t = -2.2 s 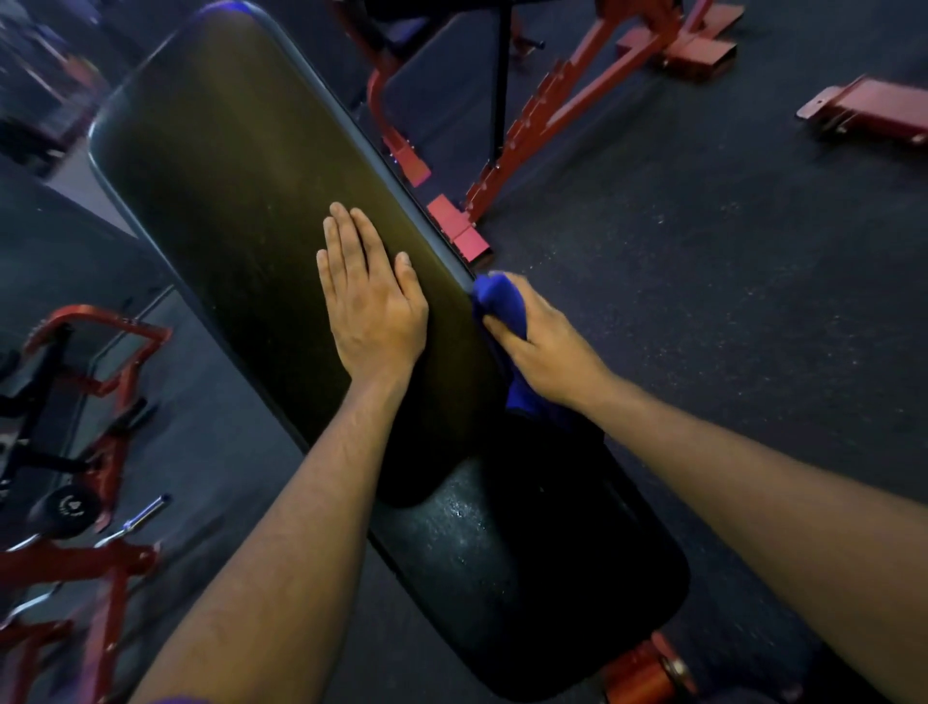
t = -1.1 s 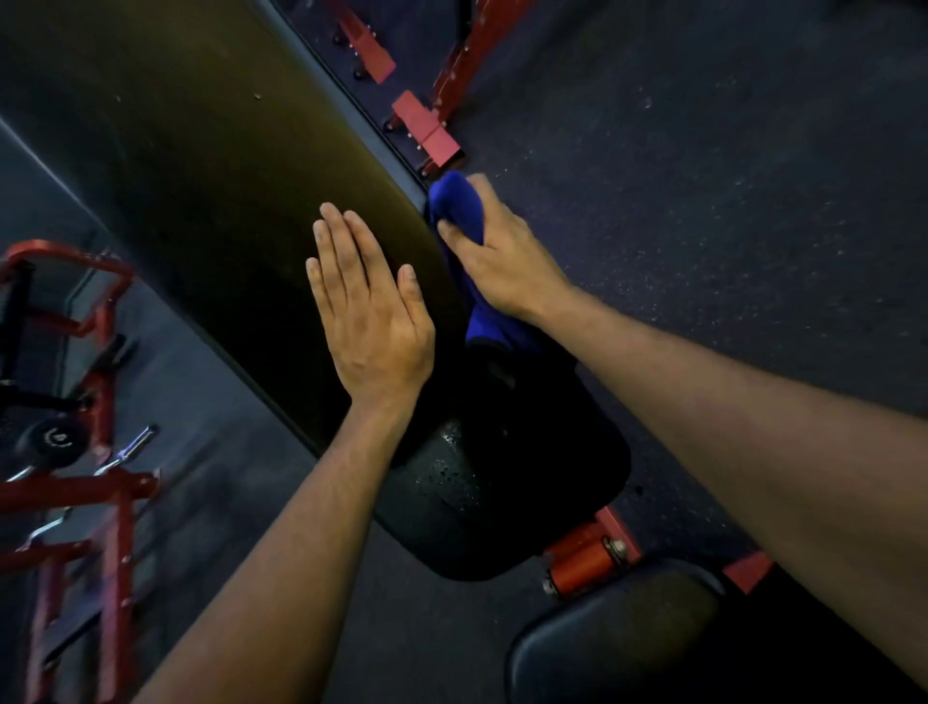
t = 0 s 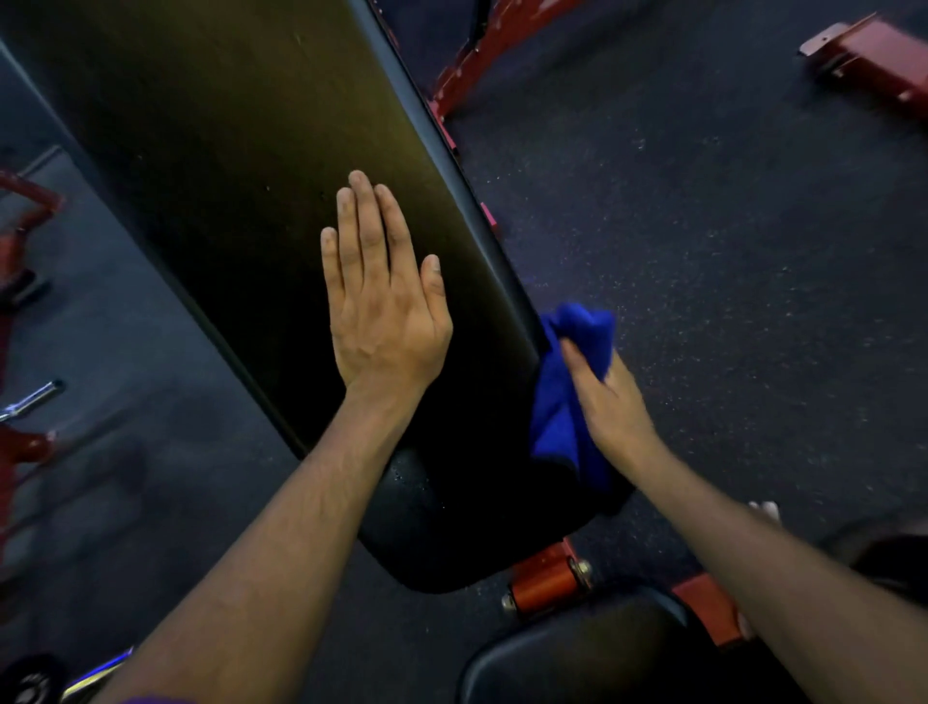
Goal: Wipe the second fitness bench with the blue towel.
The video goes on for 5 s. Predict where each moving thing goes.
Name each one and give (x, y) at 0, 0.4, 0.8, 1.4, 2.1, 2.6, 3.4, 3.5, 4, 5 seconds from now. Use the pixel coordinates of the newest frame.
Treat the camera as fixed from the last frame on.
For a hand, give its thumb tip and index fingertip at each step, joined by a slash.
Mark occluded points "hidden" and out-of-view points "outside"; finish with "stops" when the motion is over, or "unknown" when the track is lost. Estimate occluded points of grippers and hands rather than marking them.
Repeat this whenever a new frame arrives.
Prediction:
blue towel: (573, 395) (593, 413) (364, 153) outside outside outside outside outside (40, 105) (114, 214)
left hand: (423, 256)/(369, 192) (419, 258)/(365, 190) (215, 298)/(148, 250) (161, 159)/(70, 106) (210, 226)/(139, 170) (231, 257)/(161, 199) (225, 255)/(166, 199) (242, 287)/(185, 240) (382, 406)/(311, 363) (386, 405)/(307, 361)
right hand: (569, 353)/(555, 352) (589, 332)/(585, 332) (303, 80)/outside outside (12, 172)/(16, 135) outside (11, 155)/(1, 128) (26, 192)/(16, 170) (121, 305)/(130, 260) (148, 359)/(157, 319)

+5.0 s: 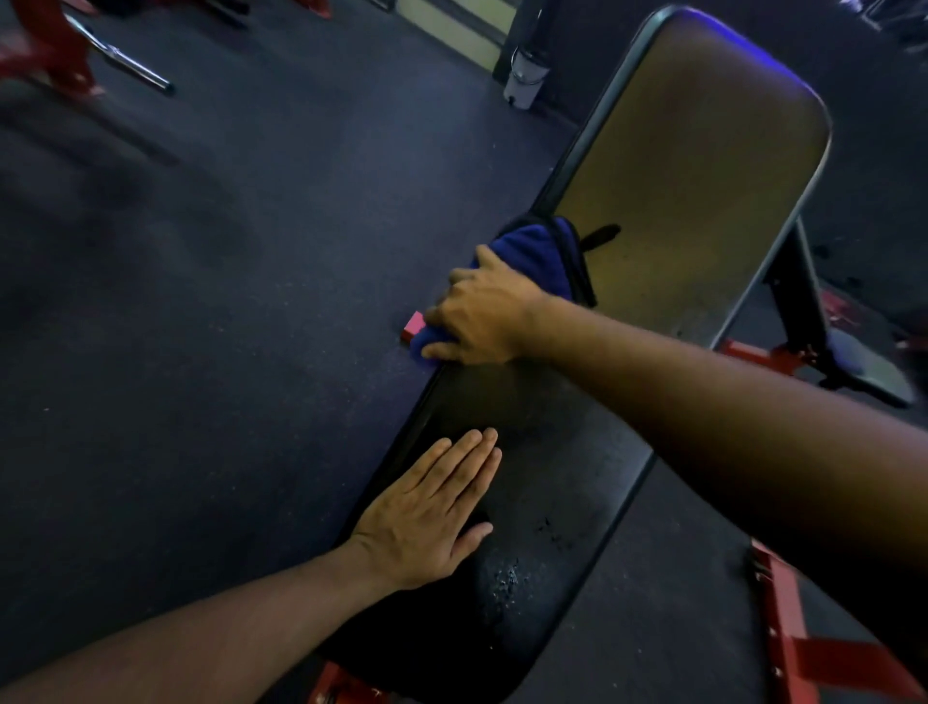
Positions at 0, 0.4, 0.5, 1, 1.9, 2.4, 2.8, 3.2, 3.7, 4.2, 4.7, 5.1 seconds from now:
blue towel: (525, 273) (557, 233) (521, 274) (445, 395) (471, 347) (439, 397) (640, 418) (589, 511) (638, 469) (585, 567) (568, 586) (568, 478)
left hand: (484, 516)/(486, 441) (485, 522)/(486, 448) (468, 548)/(468, 477) (436, 588)/(442, 526) (435, 589)/(445, 524) (433, 588)/(443, 525) (440, 595)/(448, 524) (438, 595)/(449, 527) (435, 593)/(446, 524) (436, 593)/(448, 527) (428, 601)/(435, 532) outside/(362, 684)
right hand: (432, 335)/(444, 307) (445, 305)/(462, 282) (417, 342)/(437, 316) (345, 471)/(371, 442) (370, 425)/(386, 389) (321, 460)/(357, 436) (565, 390)/(592, 355) (522, 505)/(539, 461) (589, 442)/(609, 400) (540, 529)/(554, 486) (513, 544)/(528, 503) (488, 479)/(497, 419)

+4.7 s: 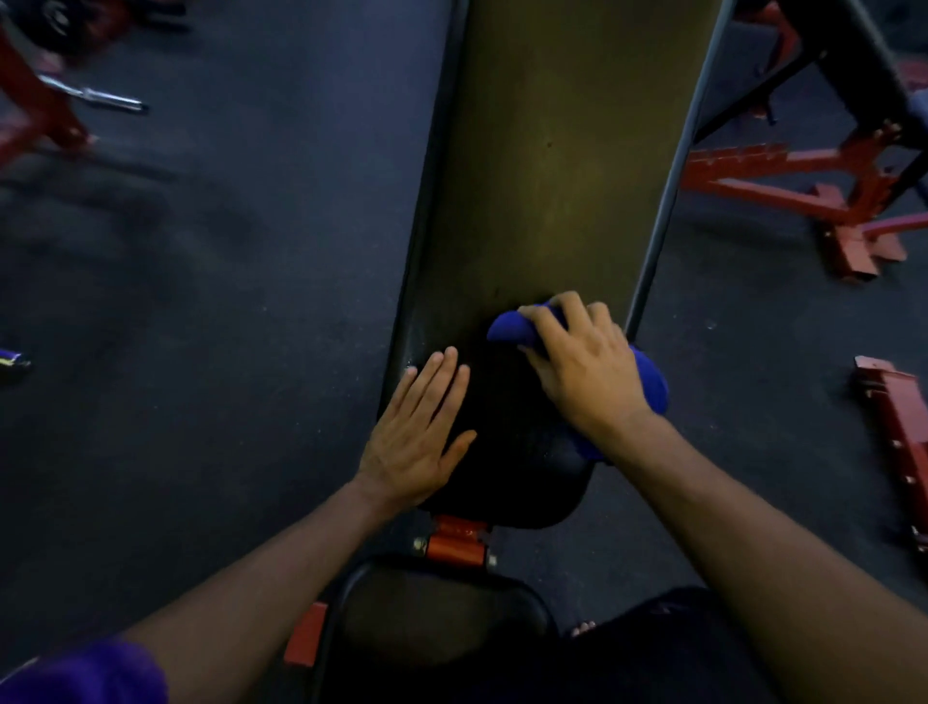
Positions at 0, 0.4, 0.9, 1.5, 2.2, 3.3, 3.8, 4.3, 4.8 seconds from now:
blue towel: (587, 370) (560, 270) (531, 221) (503, 258) (491, 229) (453, 384) (583, 372) (558, 512) (558, 456)
left hand: (465, 424)/(453, 363) (451, 573)/(432, 505) (431, 551)/(396, 504) (459, 635)/(389, 625) stops
right hand: (524, 349)/(529, 309) (477, 289)/(468, 229) (463, 253)/(422, 205) (452, 285)/(416, 250) (451, 242)/(406, 210) (424, 389)/(363, 380) (563, 392)/(518, 365) (546, 523)/(488, 511) (539, 484)/(492, 471)

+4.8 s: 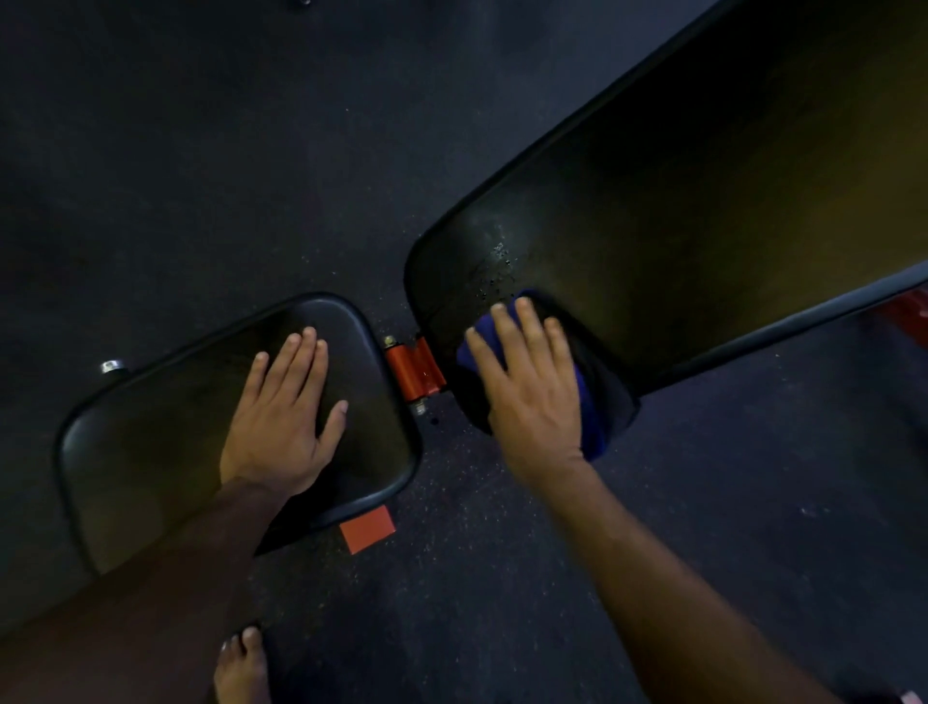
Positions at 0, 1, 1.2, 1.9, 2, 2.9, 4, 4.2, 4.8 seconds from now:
blue towel: (544, 377) (466, 426) (561, 246) (435, 334) (441, 286) (487, 235) hidden hidden hidden
right hand: (505, 379)/(484, 328) (433, 419)/(405, 366) (551, 247)/(525, 169) (380, 316)/(358, 276) (411, 258)/(377, 204) (459, 210)/(441, 145) unknown

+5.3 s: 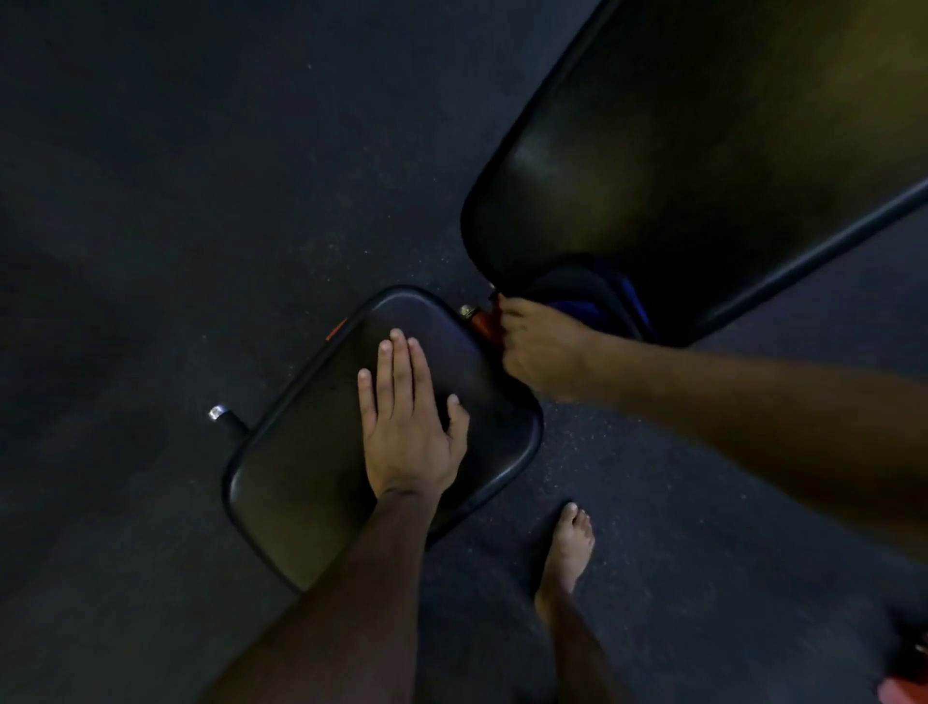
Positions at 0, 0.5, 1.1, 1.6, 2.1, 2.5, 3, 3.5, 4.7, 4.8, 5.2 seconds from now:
blue towel: (577, 308) (583, 594) (521, 558) (502, 585) (526, 413) (499, 398) (483, 381) (457, 364) (496, 399) (459, 355) (498, 410)
left hand: (448, 397)/(404, 345) (422, 426)/(406, 356) (453, 425)/(479, 369) (451, 430)/(476, 368) (448, 422)/(471, 368) (448, 415)/(469, 370) (386, 427)/(403, 361) (380, 420)/(402, 359) stops
right hand: (526, 374)/(520, 356) (598, 523)/(603, 540) (568, 539)/(554, 546) (559, 586)/(563, 568) (545, 372)/(567, 346) (488, 353)/(511, 339) (458, 325)/(464, 315) (439, 327)/(452, 319) (482, 359)/(484, 335) (439, 316)/(443, 296) (507, 377)/(514, 353)

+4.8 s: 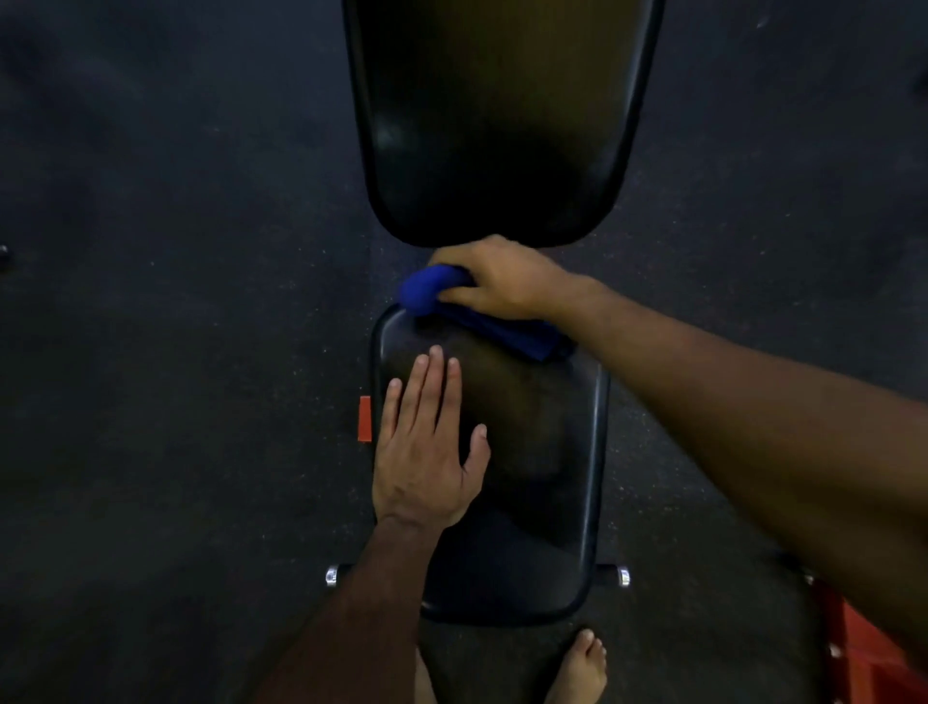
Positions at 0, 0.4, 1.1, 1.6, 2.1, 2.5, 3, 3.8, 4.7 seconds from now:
blue towel: (478, 315) (548, 323) (612, 368) (603, 562) (609, 467) (601, 493) (604, 527) (572, 612) (556, 605)
left hand: (473, 421)/(442, 361) (472, 420)/(443, 360) (479, 424)/(454, 362) (480, 428)/(455, 364) (481, 428)/(455, 364) (482, 429)/(454, 367) (480, 430)/(456, 367) (538, 488)/(591, 442) (528, 485)/(587, 447)
right hand: (435, 299)/(424, 284) (531, 291)/(517, 270) (613, 321)/(605, 309) (613, 498)/(604, 475) (614, 427)/(611, 406) (612, 444)/(613, 420) (611, 490)/(614, 465) (611, 576)/(625, 561) (605, 595)/(629, 586)

